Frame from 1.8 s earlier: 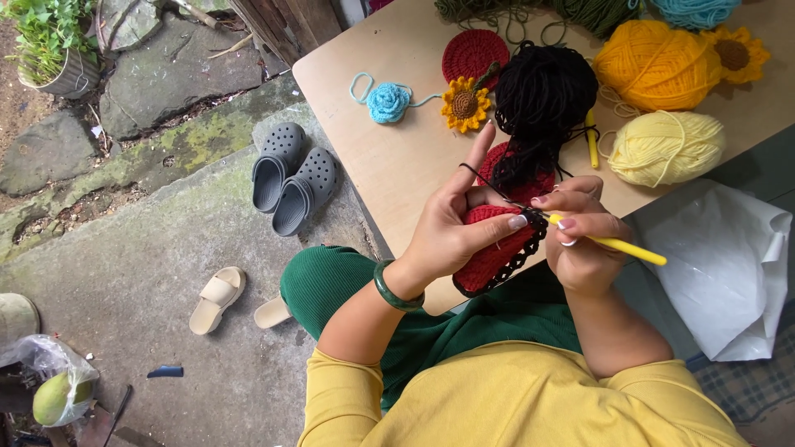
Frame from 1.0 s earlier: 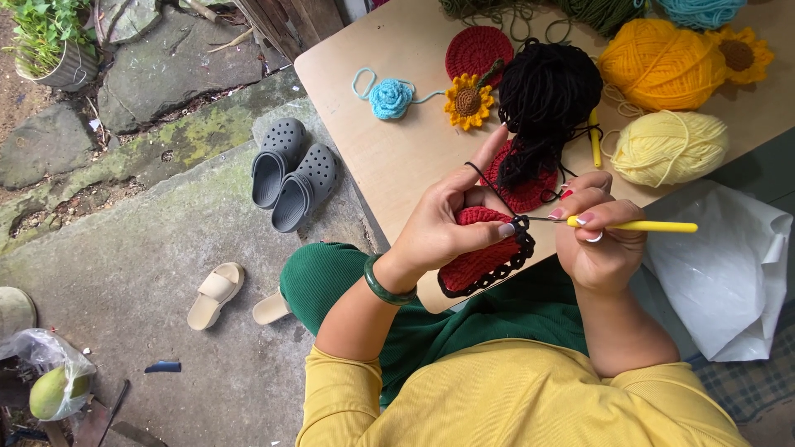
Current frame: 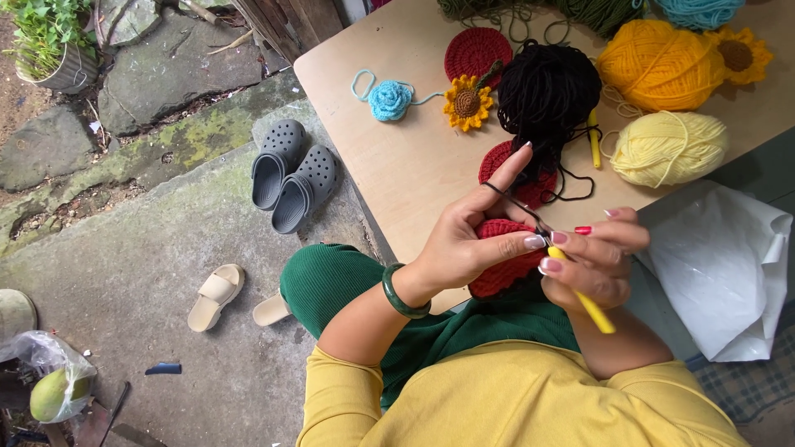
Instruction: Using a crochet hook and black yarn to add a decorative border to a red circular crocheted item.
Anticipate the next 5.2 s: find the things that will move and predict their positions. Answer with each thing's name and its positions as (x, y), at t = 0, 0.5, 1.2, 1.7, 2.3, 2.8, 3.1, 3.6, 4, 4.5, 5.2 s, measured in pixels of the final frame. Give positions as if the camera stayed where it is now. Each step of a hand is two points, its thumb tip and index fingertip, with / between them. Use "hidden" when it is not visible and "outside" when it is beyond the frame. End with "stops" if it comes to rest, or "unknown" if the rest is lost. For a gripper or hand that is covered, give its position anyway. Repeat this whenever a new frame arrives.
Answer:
yellow crochet hook: (576, 286) (589, 266) (616, 265) (628, 243) (616, 225) (608, 224) (606, 215) (618, 225) (620, 227) (628, 226) (633, 238)
red crocheted circle with black border: (507, 258) (494, 257) (500, 272) (487, 262) (498, 248) (520, 232) (519, 244) (510, 237) (509, 236) (509, 239) (511, 244)
left hand: (538, 245)/(524, 151) (524, 238)/(503, 139) (528, 252)/(525, 149) (522, 255)/(526, 150) (531, 240)/(525, 145) (532, 222)/(521, 141) (533, 226)/(515, 146) (528, 219)/(514, 150) (527, 217)/(528, 188) (527, 219)/(528, 195) (519, 216)/(526, 198)
right hand: (535, 262)/(547, 271) (555, 255)/(551, 253) (576, 252)/(583, 261) (589, 249)/(593, 243) (585, 233)/(590, 224) (574, 215)/(565, 213) (580, 218)/(570, 215) (598, 223)/(589, 222) (602, 226)/(594, 223) (603, 226)/(593, 219) (598, 233)/(603, 226)

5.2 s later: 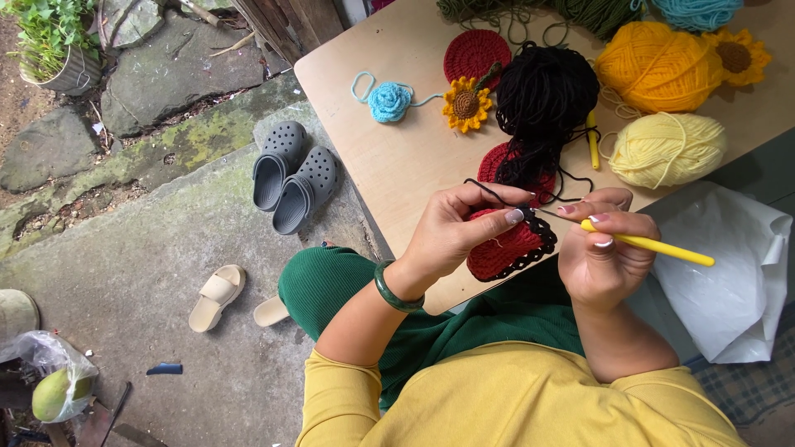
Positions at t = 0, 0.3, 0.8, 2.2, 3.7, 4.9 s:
yellow crochet hook: (631, 240) (630, 241) (628, 239) (603, 234) (607, 204) (628, 245)
left hand: (517, 217)/(524, 200) (517, 217)/(525, 204) (518, 220)/(526, 207) (526, 233)/(495, 141) (531, 223)/(516, 149) (515, 229)/(521, 183)
right hand: (596, 235)/(601, 228) (593, 233)/(595, 228) (589, 232)/(592, 226) (574, 234)/(561, 227) (599, 210)/(585, 203) (575, 251)/(572, 234)

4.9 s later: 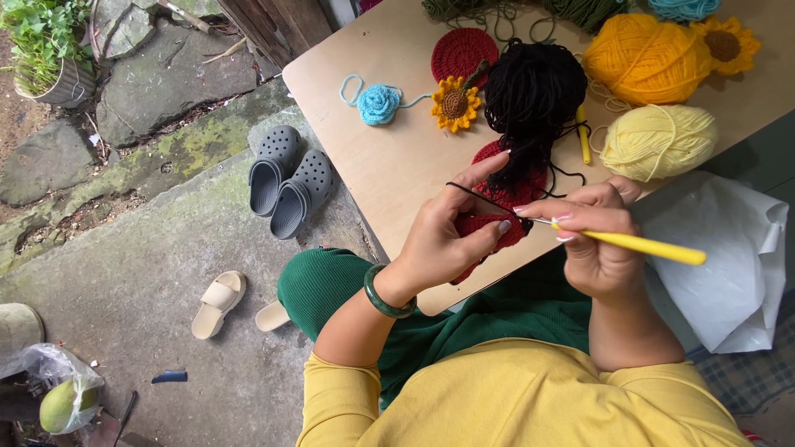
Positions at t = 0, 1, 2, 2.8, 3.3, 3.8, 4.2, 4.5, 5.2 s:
yellow crochet hook: (615, 238) (625, 225) (584, 253) (616, 223) (626, 215) (617, 211) (591, 240) (581, 274) (621, 233)
red crocheted circle with black border: (489, 236) (491, 224) (494, 248) (493, 243) (491, 237) (492, 236) (498, 224) (506, 254) (489, 238)
left hand: (504, 226)/(508, 179) (495, 220)/(511, 174) (523, 255)/(535, 186) (511, 219)/(520, 165) (507, 217)/(514, 211) (509, 221)/(521, 186) (522, 223)/(523, 182) (530, 231)/(525, 173) (508, 225)/(511, 225)
right hand: (562, 247)/(560, 230) (582, 223)/(581, 223) (546, 257)/(543, 240) (583, 224)/(585, 221) (589, 218)/(589, 214) (589, 219)/(584, 209) (554, 234)/(546, 228) (536, 260)/(542, 257) (582, 230)/(591, 228)

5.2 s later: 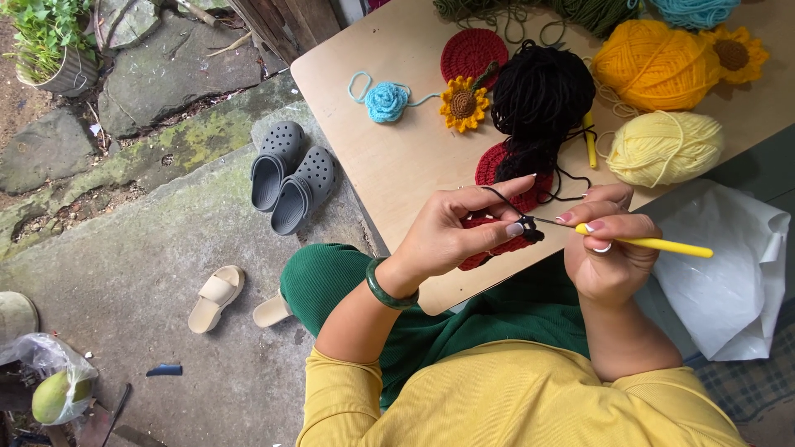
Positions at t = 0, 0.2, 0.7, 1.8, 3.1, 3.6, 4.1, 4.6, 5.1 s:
yellow crochet hook: (627, 238) (630, 243) (624, 208) (622, 210) (632, 208) (635, 208) (638, 218) (623, 245) (586, 266)
red crocheted circle with black border: (496, 240) (496, 241) (500, 246) (526, 225) (522, 226) (521, 223) (520, 225) (515, 220) (509, 223)
left hand: (516, 228)/(518, 228) (516, 230)/(514, 233) (514, 247)/(517, 250) (532, 225)/(531, 178) (525, 223)/(524, 196) (517, 220)/(528, 198) (521, 221)/(528, 198) (515, 216)/(523, 196) (536, 227)/(528, 197)
right hand: (589, 235)/(598, 233) (593, 238)/(597, 238) (603, 217)/(594, 215) (608, 212)/(595, 205) (617, 214)/(596, 211) (609, 212)/(601, 204) (604, 219)/(597, 213) (579, 231)/(577, 229) (542, 240)/(547, 239)

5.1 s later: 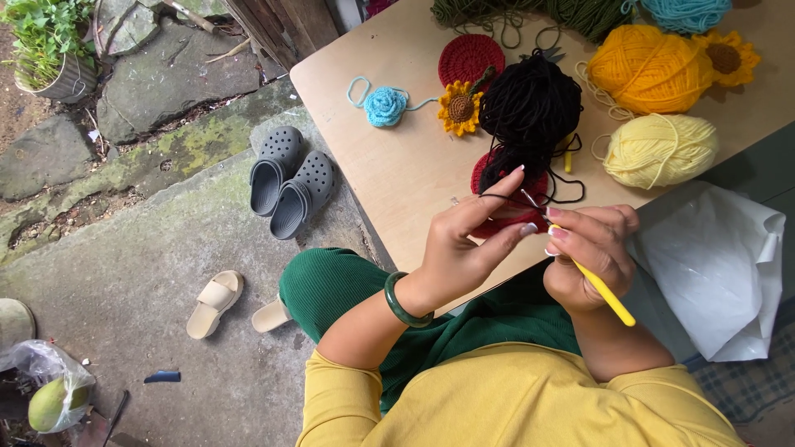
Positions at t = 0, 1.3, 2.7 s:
yellow crochet hook: (584, 267) (609, 239) (592, 285)
red crocheted circle with black border: (508, 225) (515, 247) (511, 272)
left hand: (534, 228)/(526, 199) (540, 246)/(540, 180) (535, 252)/(517, 158)
right hand: (540, 241)/(545, 241) (577, 238)/(571, 226) (562, 279)/(562, 276)

